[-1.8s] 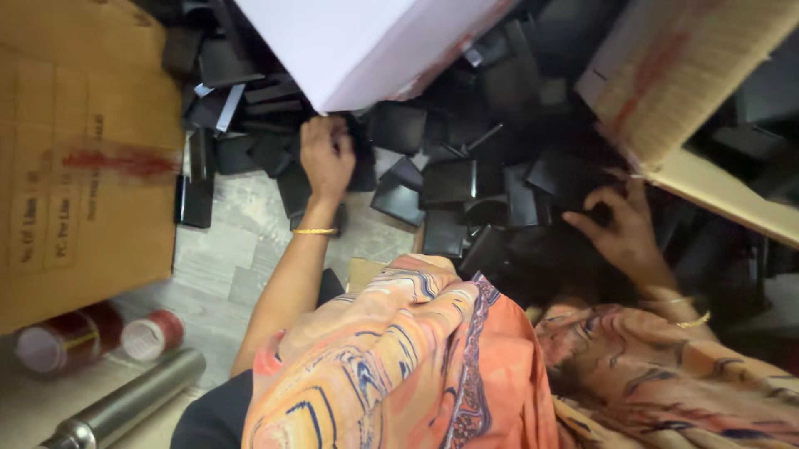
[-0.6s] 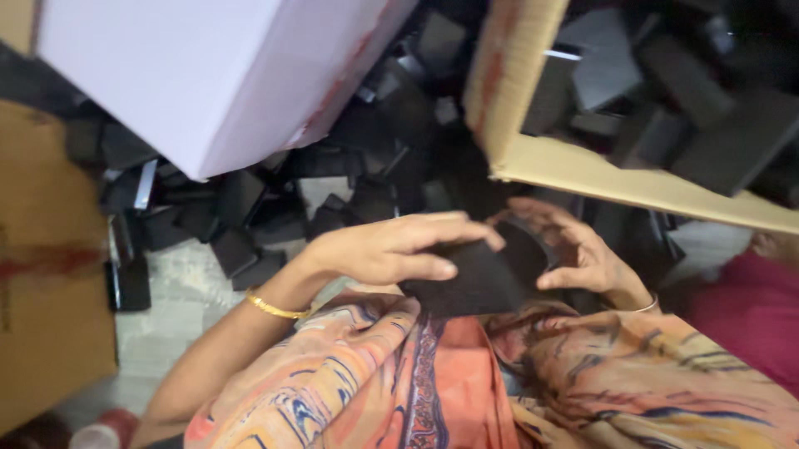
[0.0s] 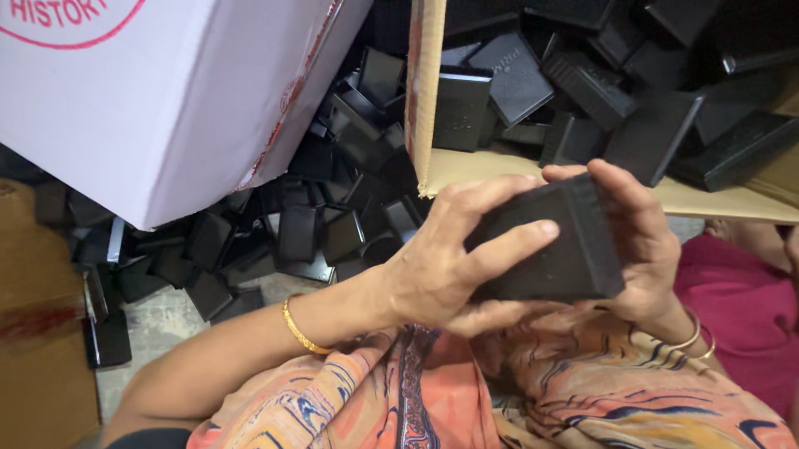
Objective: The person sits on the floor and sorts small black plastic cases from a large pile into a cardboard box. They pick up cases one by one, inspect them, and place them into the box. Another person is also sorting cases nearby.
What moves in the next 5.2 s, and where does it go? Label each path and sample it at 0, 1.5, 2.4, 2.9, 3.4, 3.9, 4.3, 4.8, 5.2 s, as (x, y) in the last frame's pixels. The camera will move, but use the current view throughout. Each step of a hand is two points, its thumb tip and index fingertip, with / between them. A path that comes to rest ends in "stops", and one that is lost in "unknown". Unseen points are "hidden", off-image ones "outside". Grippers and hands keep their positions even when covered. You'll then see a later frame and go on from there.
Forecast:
black plastic case: (534, 247) (693, 6) stops
left hand: (544, 319)/(558, 228) (487, 230)/(517, 171) (556, 212)/outside (554, 175)/outside (527, 175)/outside (466, 314)/(441, 230) (415, 232)/(442, 208) (401, 241)/(421, 204) (411, 224)/(409, 178)
right hand: (581, 304)/(602, 165) (525, 208)/(521, 137) (545, 281)/outside (580, 202)/outside (534, 255)/outside (504, 348)/(487, 200) (468, 215)/(471, 189) (447, 227)/(455, 204) (480, 179)/(477, 156)

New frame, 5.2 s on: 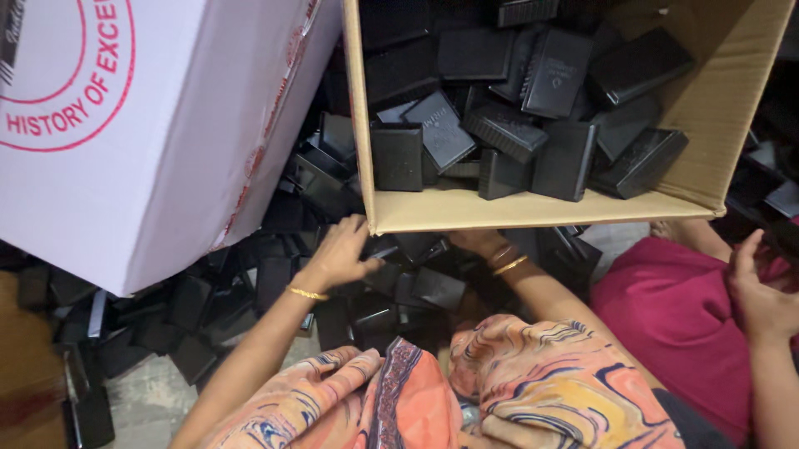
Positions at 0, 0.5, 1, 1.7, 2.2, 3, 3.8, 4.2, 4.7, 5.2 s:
black ribbed case with logo: hidden (421, 249) (437, 265) (566, 221) (556, 81) stops
black ribbed plastic case: hidden hidden hidden hidden hidden hidden (494, 265) (511, 269) (544, 279) (387, 39)
left hand: (378, 265)/(372, 223) (412, 270)/(414, 226) (430, 301)/(436, 257) (481, 256)/(509, 190) (456, 307)/(470, 296) (457, 243)/(445, 217) (483, 295)/(478, 255) (496, 298)/(495, 262) (509, 293)/(522, 260) (484, 260)/(485, 244)
right hand: (436, 217)/(430, 197) (460, 260)/(463, 217) (472, 291)/(475, 240) (674, 235)/(691, 218) outside/(787, 235) (532, 264)/(562, 228) (509, 285)/(536, 242) (606, 284)/(604, 231) outside outside/(793, 240)

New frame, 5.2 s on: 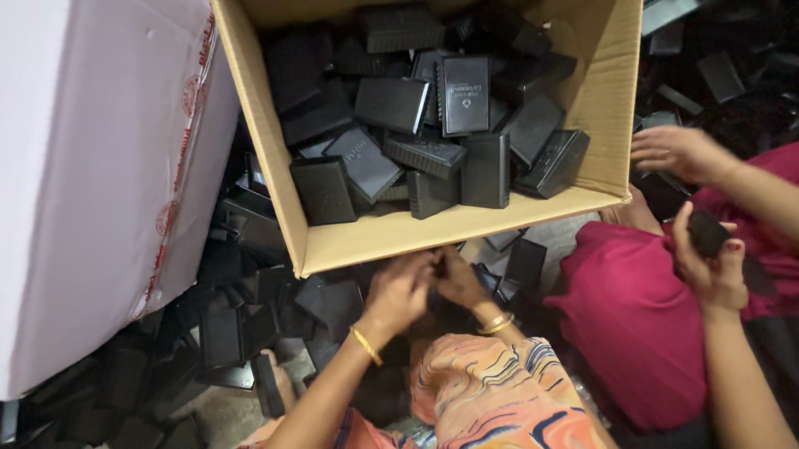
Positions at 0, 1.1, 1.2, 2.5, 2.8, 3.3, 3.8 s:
black plastic case: hidden hidden hidden hidden (516, 297) (511, 276) (489, 281)
left hand: (429, 274)/(428, 258) (455, 291)/(452, 260) (455, 290)/(453, 259) (434, 254)/(446, 235) (482, 232)/(481, 222) (440, 254)/(439, 245) (481, 288)/(465, 250)
right hand: (751, 232)/(697, 209) (789, 241)/(771, 224) (771, 245)/(765, 227) (769, 262)/(772, 242) (698, 189)/(689, 181) (750, 230)/(730, 243) (772, 221)/(714, 195)

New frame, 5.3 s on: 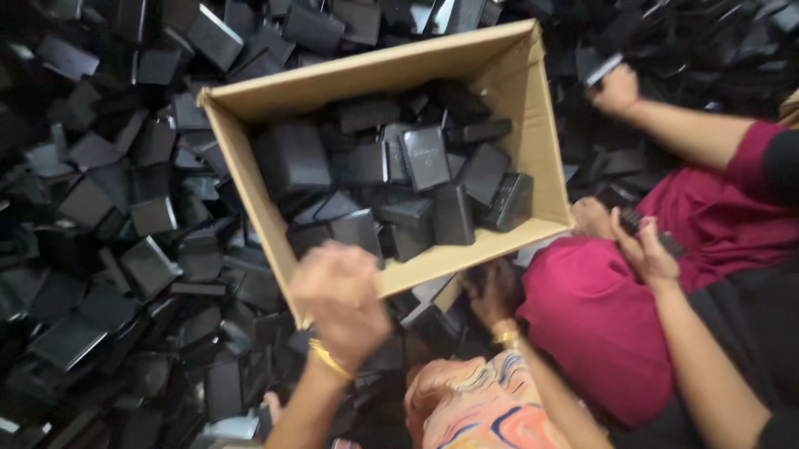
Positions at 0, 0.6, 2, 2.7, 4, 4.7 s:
black plastic case: hidden (481, 290) (460, 303) (355, 183) stops
black plastic case half: hidden hidden hidden hidden (442, 302) (474, 299)
left hand: (368, 277)/(368, 264) (408, 310)/(404, 294) (442, 331)/(441, 301) (404, 286)/(410, 273) (378, 314)/(387, 276) (451, 352)/(438, 284)
right hand: (639, 222)/(603, 207) (639, 236)/(638, 222) (785, 233)/(690, 216) (722, 211)/(707, 199) (436, 318)/(450, 280) (469, 347)/(461, 253)

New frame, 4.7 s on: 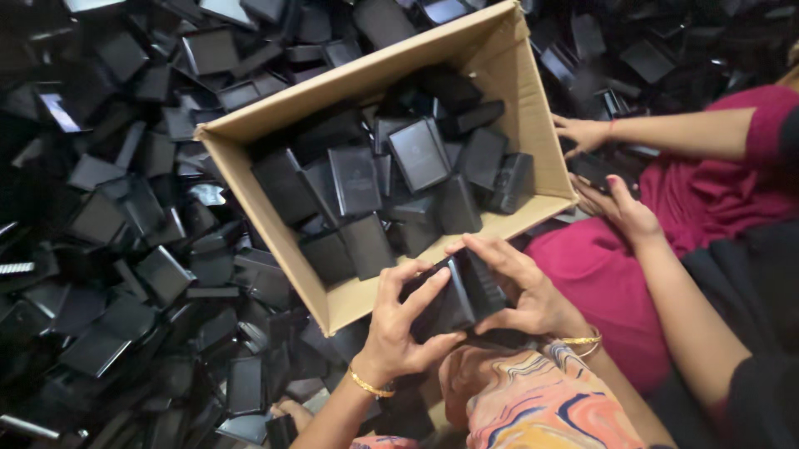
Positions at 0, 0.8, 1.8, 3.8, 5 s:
black plastic case half: (437, 299) (419, 297) hidden hidden hidden
black plastic case half: (481, 284) (464, 277) hidden hidden hidden
left hand: (463, 339)/(444, 272) (445, 332)/(430, 277) (236, 279)/(238, 263) (392, 113)/(392, 105) outside
right hand: (479, 333)/(465, 240) (457, 341)/(457, 250) (440, 271)/(434, 261) outside outside

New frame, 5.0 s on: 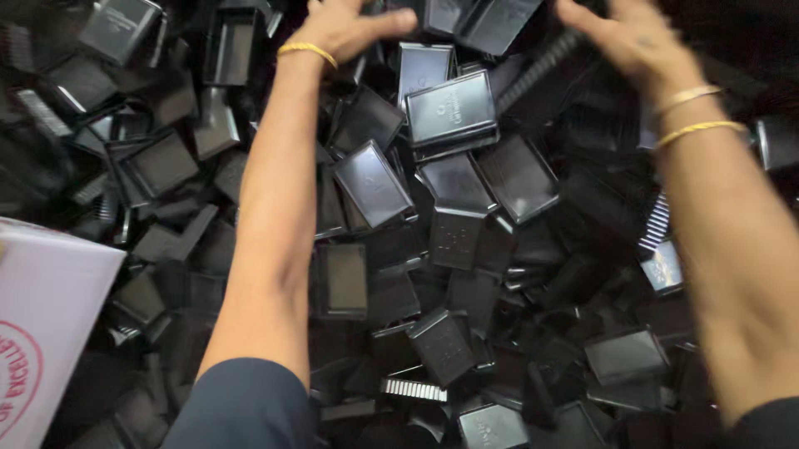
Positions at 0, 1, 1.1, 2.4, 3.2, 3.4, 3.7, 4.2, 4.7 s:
left hand: (406, 28)/(383, 4) (352, 218)/(348, 210) (374, 88)/(352, 68) (327, 326)/(350, 278) (463, 360)/(465, 333) (597, 287)/(594, 288) (735, 309)/(789, 298) outside outside
right hand: (562, 6)/outside (486, 255)/(507, 225) (514, 76)/(542, 19) (473, 333)/(482, 271) unknown

